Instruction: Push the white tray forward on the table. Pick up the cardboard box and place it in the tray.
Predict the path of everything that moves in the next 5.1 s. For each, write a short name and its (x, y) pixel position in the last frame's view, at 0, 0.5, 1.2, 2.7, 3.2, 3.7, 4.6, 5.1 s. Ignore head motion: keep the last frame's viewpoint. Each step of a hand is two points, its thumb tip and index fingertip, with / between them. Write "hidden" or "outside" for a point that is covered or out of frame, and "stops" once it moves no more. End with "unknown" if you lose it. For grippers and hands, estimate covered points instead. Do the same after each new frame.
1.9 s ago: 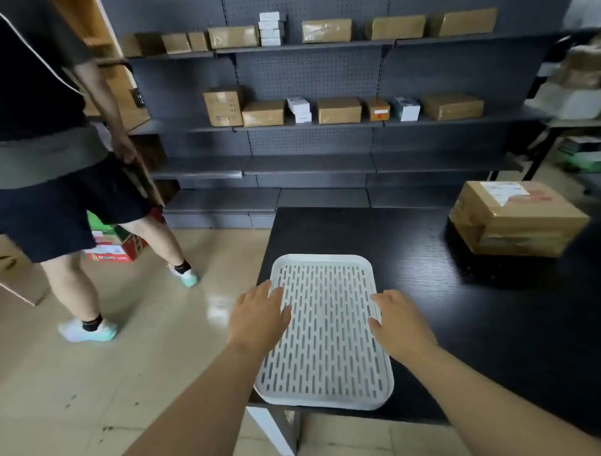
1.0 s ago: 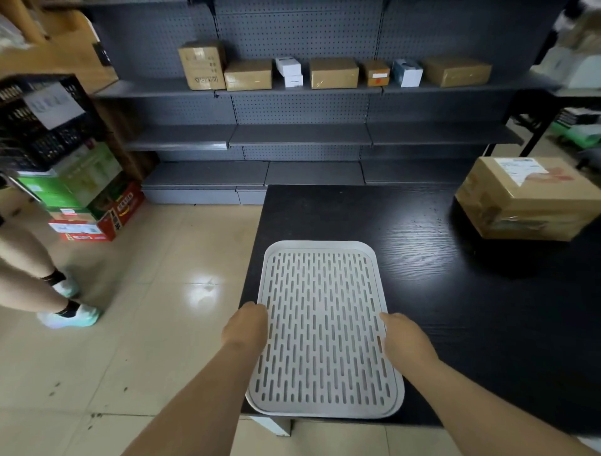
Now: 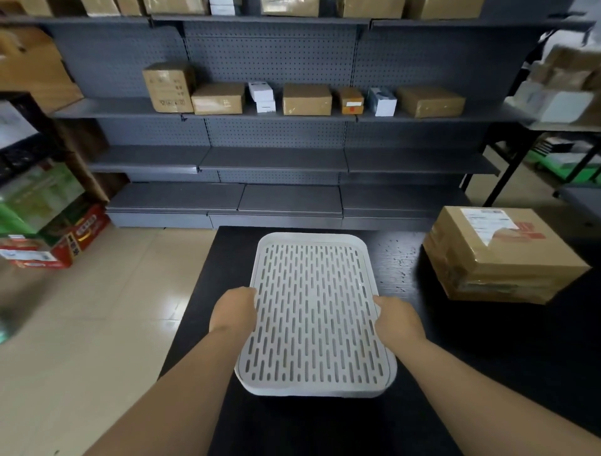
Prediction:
white slotted plastic tray: (315, 308) (312, 280) (307, 277) (313, 287) stops
cardboard box with white label and red print: (502, 254) (502, 254) (502, 254) (502, 254) (502, 254) (502, 254) (503, 245) (565, 222)
left hand: (252, 294)/(256, 306) (255, 272)/(260, 282) (258, 269)/(261, 279) (536, 324)/(498, 307) (567, 330)/(525, 312) (507, 254)/(483, 256) (476, 228)/(465, 240) (542, 203)/(495, 200)
right hand: (379, 303)/(369, 314) (368, 279)/(359, 287) (363, 279)/(355, 283) outside outside outside/(600, 260) (579, 244)/(563, 248) outside

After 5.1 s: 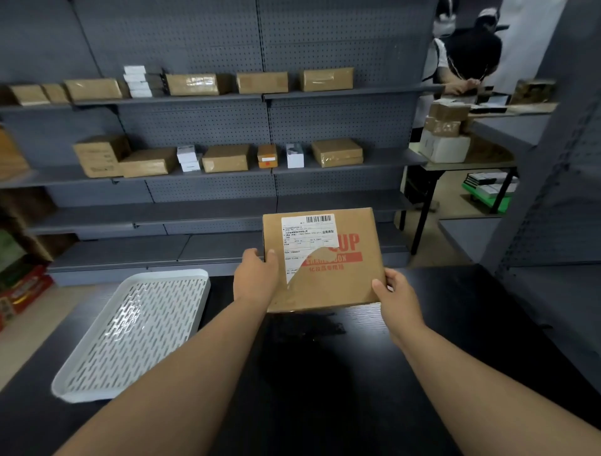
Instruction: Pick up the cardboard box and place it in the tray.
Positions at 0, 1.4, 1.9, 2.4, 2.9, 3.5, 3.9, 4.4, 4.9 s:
cardboard box with white label and red print: (323, 260) (312, 259) (263, 275) (180, 283) (162, 303) (171, 307) (175, 304) stops
left hand: (270, 249)/(253, 247) (265, 304)/(244, 300) (194, 301)/(190, 300) (88, 284)/(101, 284) (72, 290)/(84, 294) (84, 290)/(96, 293) (90, 287)/(102, 288) (91, 284)/(100, 279) (94, 282)/(100, 279)
right hand: (376, 279)/(376, 268) (337, 294)/(363, 257) (282, 304)/(302, 270) (172, 280)/(186, 267) (148, 285)/(157, 279) (156, 282)/(163, 281) (161, 280)/(167, 276) (156, 279)/(168, 265) (149, 280)/(160, 271)

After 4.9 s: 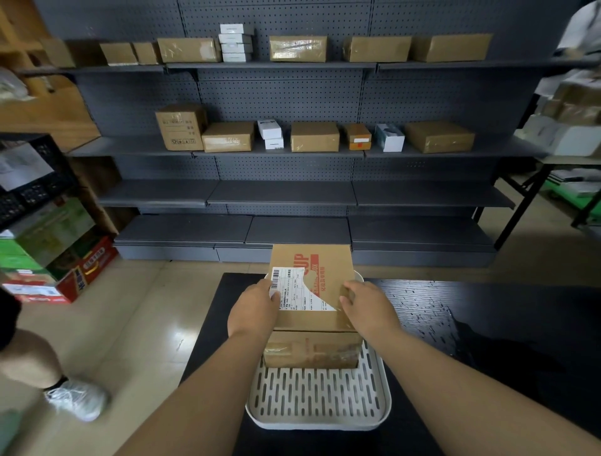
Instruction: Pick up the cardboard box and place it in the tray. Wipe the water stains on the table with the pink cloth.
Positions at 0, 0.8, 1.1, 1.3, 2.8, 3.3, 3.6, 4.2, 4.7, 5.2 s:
left hand: (273, 286)/(270, 280) (318, 301)/(307, 292) (416, 357)/(390, 339) (520, 434)/(476, 406) outside outside outside outside outside outside
right hand: (344, 290)/(345, 277) (402, 312)/(395, 305) (516, 372)/(500, 350) outside/(597, 408) outside outside outside outside outside outside

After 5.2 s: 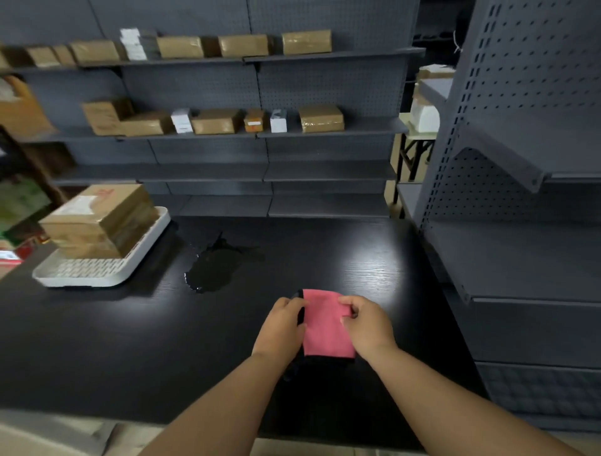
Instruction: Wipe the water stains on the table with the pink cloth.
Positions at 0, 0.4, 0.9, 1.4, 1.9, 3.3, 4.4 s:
pink cloth with dark backing: (327, 323) (241, 295) (206, 277) (214, 284) (225, 270) (238, 272) (260, 259)
left hand: (300, 319)/(306, 295) (207, 289)/(216, 271) (172, 268)/(183, 255) (186, 279)/(198, 274) (203, 264)/(214, 249) (216, 268)/(225, 252) (241, 253)/(250, 239)
right hand: (346, 314)/(339, 296) (249, 280)/(244, 270) (209, 257)/(208, 248) (202, 277)/(206, 273) (221, 268)/(221, 254) (236, 271)/(236, 258) (260, 258)/(258, 245)

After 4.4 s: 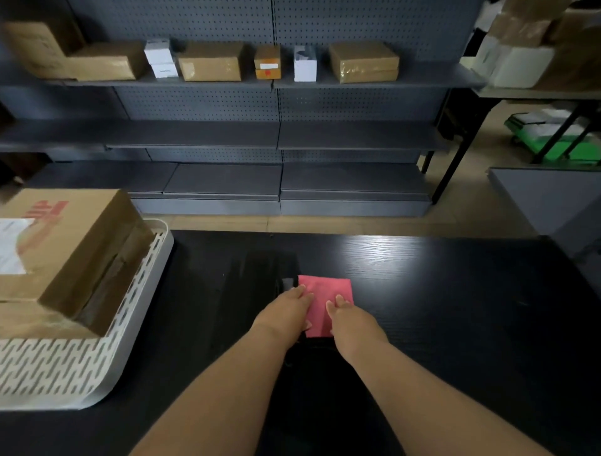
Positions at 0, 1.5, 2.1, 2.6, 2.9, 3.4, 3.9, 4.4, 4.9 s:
pink cloth with dark backing: (323, 305) (321, 444) (246, 361) (233, 271) (232, 266) (225, 362) outside (350, 378) (342, 261)
left hand: (309, 316)/(315, 283) outside/(305, 404) (224, 374)/(239, 331) (215, 280)/(228, 252) (214, 275)/(226, 247) (206, 377)/(221, 333) outside (329, 392)/(337, 349) (329, 270)/(334, 244)
right hand: (340, 321)/(327, 292) outside/(322, 437) (257, 393)/(253, 344) (242, 292)/(240, 262) (243, 289)/(241, 260) (242, 399)/(237, 348) outside (364, 405)/(354, 360) (354, 274)/(346, 254)

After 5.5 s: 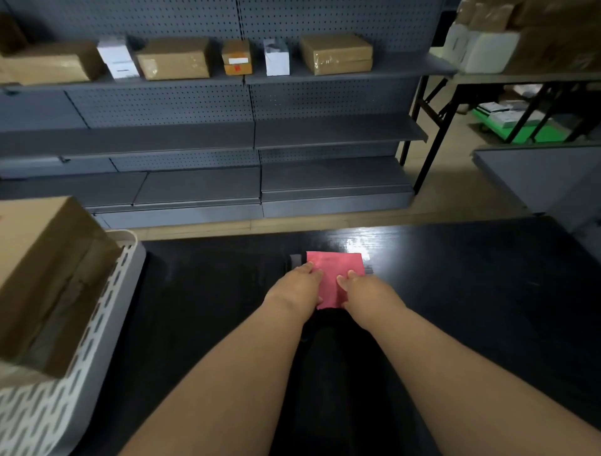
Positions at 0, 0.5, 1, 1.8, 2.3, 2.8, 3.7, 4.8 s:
pink cloth with dark backing: (333, 278) (333, 453) outside (252, 268) (245, 258) (203, 366) outside (362, 289)
left hand: (319, 291)/(321, 260) outside/(314, 418) outside (236, 279)/(244, 249) (228, 271)/(234, 245) (183, 392)/(194, 342) outside (349, 303)/(348, 271)
right hand: (350, 309)/(337, 271) outside/(338, 429) outside (263, 286)/(263, 262) (257, 272)/(253, 252) (210, 382)/(215, 356) outside (375, 296)/(372, 280)

